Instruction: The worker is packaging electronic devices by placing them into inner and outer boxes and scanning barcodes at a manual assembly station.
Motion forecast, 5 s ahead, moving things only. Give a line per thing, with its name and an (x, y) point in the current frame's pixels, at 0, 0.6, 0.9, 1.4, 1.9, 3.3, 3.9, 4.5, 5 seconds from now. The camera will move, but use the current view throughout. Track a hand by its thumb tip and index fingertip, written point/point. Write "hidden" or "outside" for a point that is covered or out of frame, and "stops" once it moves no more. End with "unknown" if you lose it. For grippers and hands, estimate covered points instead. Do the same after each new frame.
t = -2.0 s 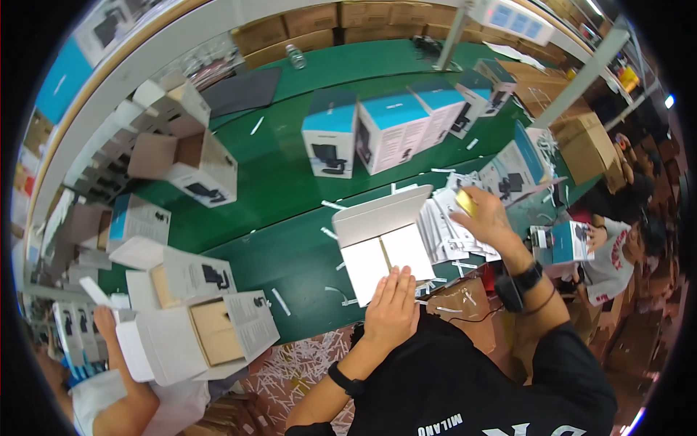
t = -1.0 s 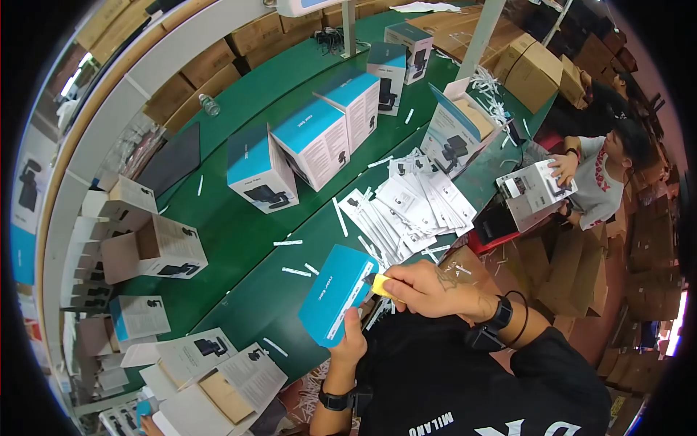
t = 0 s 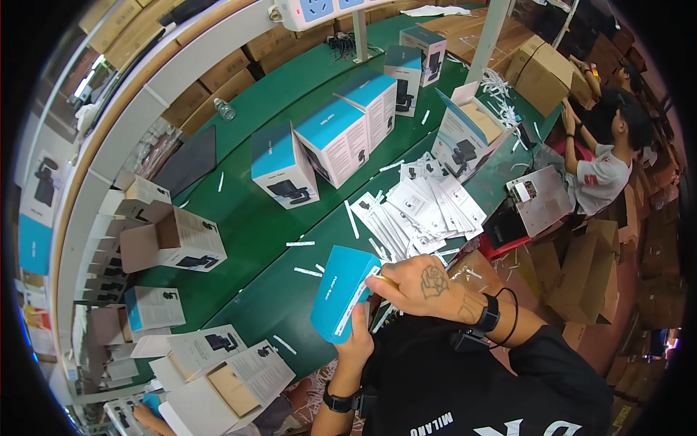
yellow utility knife: (383, 281) (400, 242) (397, 258) (396, 304) (396, 313) (395, 311) (407, 310) (406, 303) (431, 262)
teal and white product box: (347, 294) (352, 289) (357, 287) (342, 300) (340, 301) (340, 294) (355, 286) (362, 288) (247, 173)
left hand: (357, 305)/(354, 288) (364, 301)/(367, 294) (373, 306)/(374, 295) (348, 332)/(322, 319) (345, 343)/(336, 323) (349, 335)/(334, 309) (385, 308)/(362, 267) (350, 337)/(358, 291) (270, 193)/(236, 174)
right hand: (373, 291)/(393, 289) (396, 270)/(386, 244) (389, 285)/(372, 257) (385, 316)/(378, 293) (393, 311)/(376, 302) (387, 309)/(377, 296) (398, 307)/(389, 299) (397, 306)/(388, 299) (425, 269)/(426, 255)

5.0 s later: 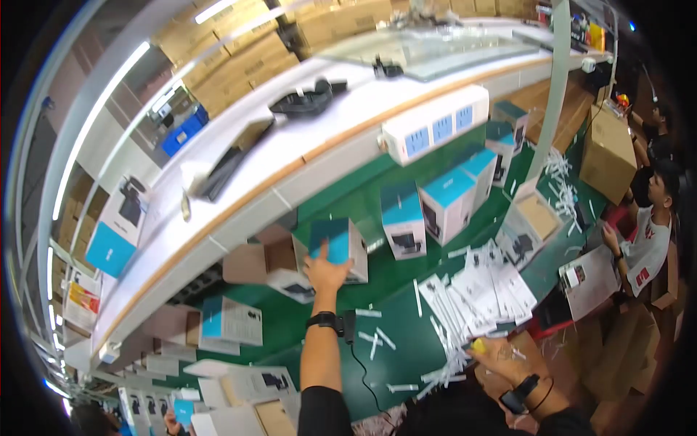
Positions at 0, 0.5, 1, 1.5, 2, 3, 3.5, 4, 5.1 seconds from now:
yellow utility knife: (478, 346) (486, 316) (482, 310) (478, 303) (402, 376) (387, 401) (382, 411) (417, 362) (404, 361)
teal and white product box: (338, 251) (357, 245) stops
teal and white product box: (285, 268) (300, 266) (378, 341) (406, 353) (401, 347) (389, 356) (384, 359) (376, 358) (370, 364)
white paper leaflet: hidden hidden hidden (476, 320) (380, 370) (354, 373) hidden hidden hidden
left hand: (354, 267)/(327, 244) (291, 285)/(288, 284) (382, 395)/(388, 385) (392, 409)/(385, 395) (372, 397)/(373, 386) (349, 396)/(340, 381) (345, 394)/(335, 380) (400, 386)/(380, 362) (404, 394)/(380, 369)
right hand: (471, 352)/(475, 339) (480, 324)/(491, 312) (465, 331)/(473, 320) (471, 319)/(482, 307) (395, 375)/(393, 365) (385, 399)/(368, 385) (386, 408)/(377, 396) (413, 369)/(419, 351) (402, 367)/(420, 365)

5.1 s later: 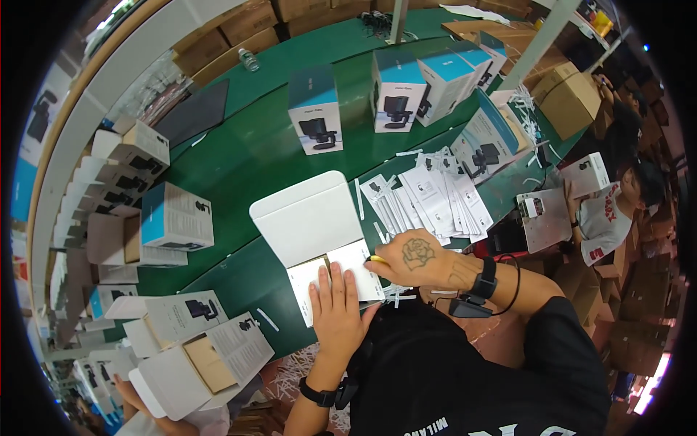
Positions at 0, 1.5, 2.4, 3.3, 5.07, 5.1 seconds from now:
yellow utility knife: (376, 259) (378, 271) (367, 279) (335, 259) (347, 297) (347, 299)
teal and white product box: (329, 267) (320, 275) hidden (305, 283) (294, 292) (294, 292)
right hand: (374, 268)/(394, 264) (382, 276)/(391, 272) (368, 281)/(380, 292) (341, 275)/(344, 263) (348, 301)/(359, 295) (347, 305)/(359, 299)

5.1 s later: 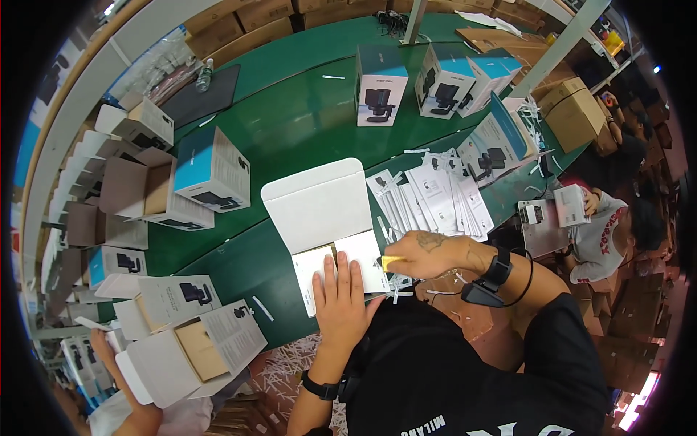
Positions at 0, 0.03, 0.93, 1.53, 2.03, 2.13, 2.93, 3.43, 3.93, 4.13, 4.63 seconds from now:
yellow utility knife: (390, 263) (390, 264) (328, 273) (319, 276) (297, 283) (286, 285) (380, 200) (351, 313) (371, 321) stops
teal and white product box: (334, 257) (334, 258) (328, 265) (331, 260) (324, 257) (320, 257) (317, 268) (303, 303) (317, 309) stops
right hand: (392, 265)/(399, 262) (392, 269)/(400, 266) (339, 274)/(339, 259) (323, 278)/(326, 269) (296, 292)/(303, 276) (288, 296)/(297, 278) (362, 214)/(377, 201) (347, 311)/(352, 305) (368, 327)/(379, 329) (361, 315)/(363, 327) (355, 305)/(355, 323)

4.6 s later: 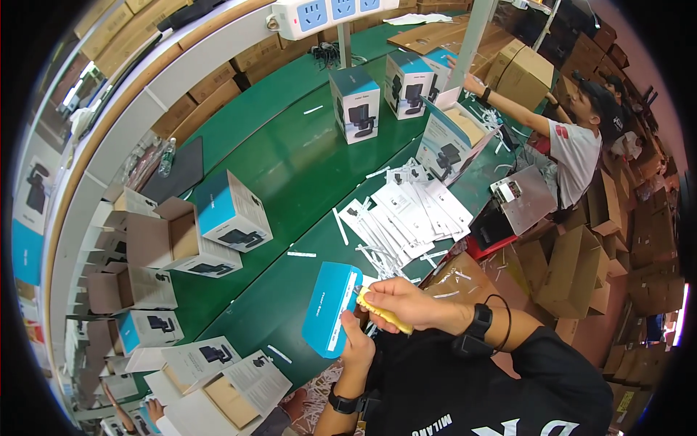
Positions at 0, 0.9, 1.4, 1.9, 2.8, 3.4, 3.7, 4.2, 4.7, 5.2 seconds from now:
yellow utility knife: (379, 308) (415, 246) (353, 258) (335, 239) (367, 288) (377, 329) (382, 341) (365, 349) (360, 277) (194, 235)
teal and white product box: (337, 310) (340, 305) (338, 302) (341, 303) (323, 330) (315, 334) (314, 335) (315, 328) (301, 312) (160, 297)
teal and white product box: (191, 240) (191, 240) (191, 240) (191, 240) (191, 240) (191, 240) (191, 240) (191, 240) (191, 240) (199, 215)
left hand: (345, 312)/(350, 294) (356, 316)/(345, 295) (354, 336)/(332, 323) (351, 344)/(316, 339) (373, 355)/(358, 338) (335, 364)/(310, 355) (330, 369)/(317, 358) (340, 344)/(309, 312) (308, 364)/(286, 312) (188, 314)/(151, 312)
right hand: (364, 300)/(369, 315) (401, 276)/(392, 249) (354, 298)/(340, 269) (324, 274)/(337, 250) (356, 318)/(346, 296) (367, 335)/(359, 324) (368, 340)/(357, 335) (355, 349)/(347, 341) (339, 299)/(333, 285) (198, 246)/(194, 237)

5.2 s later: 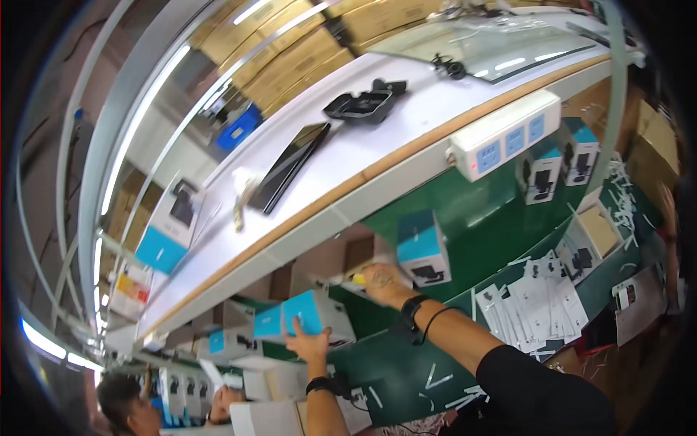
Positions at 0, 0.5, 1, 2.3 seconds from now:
yellow utility knife: (359, 279) (460, 340) (464, 387) (532, 301)
teal and white product box: (316, 319) (328, 302) (384, 267) (412, 274)
teal and white product box: (365, 262) (443, 356) (454, 342) (419, 365)
left hand: (326, 334)/(292, 321) (335, 310)/(308, 302) (391, 262)/(366, 254) (386, 378)/(397, 378)
right hand: (361, 289)/(359, 280) (438, 342)/(449, 337) (454, 383)/(460, 380) (522, 309)/(534, 302)

